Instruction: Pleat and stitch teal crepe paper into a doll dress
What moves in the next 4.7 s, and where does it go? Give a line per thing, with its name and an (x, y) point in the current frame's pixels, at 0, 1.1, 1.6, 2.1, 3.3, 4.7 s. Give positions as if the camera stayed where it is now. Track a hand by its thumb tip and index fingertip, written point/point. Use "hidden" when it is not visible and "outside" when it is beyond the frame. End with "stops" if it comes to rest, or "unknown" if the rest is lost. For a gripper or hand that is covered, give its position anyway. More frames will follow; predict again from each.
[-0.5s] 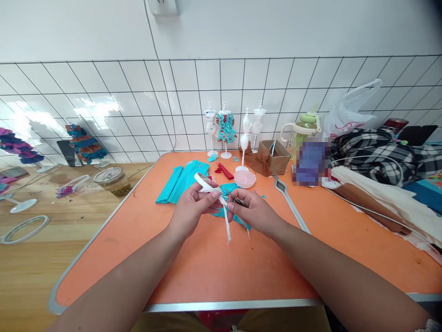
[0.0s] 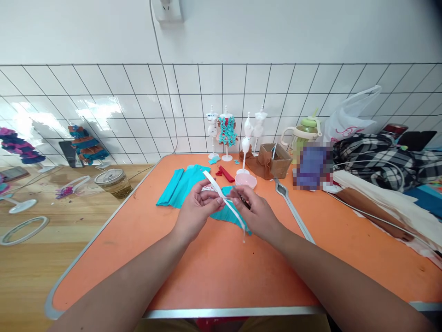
white double-sided tape roll: (213, 183) (205, 180) (207, 179) (195, 186) stops
left hand: (224, 199)/(213, 181) (219, 196)/(205, 175) (224, 198)/(209, 176) (222, 198)/(210, 176) (224, 202)/(210, 174) (225, 206)/(214, 172)
right hand: (234, 200)/(232, 195) (230, 207)/(236, 225) (229, 206)/(232, 221) (232, 202)/(237, 223) (235, 202)/(241, 217) (227, 207)/(227, 221)

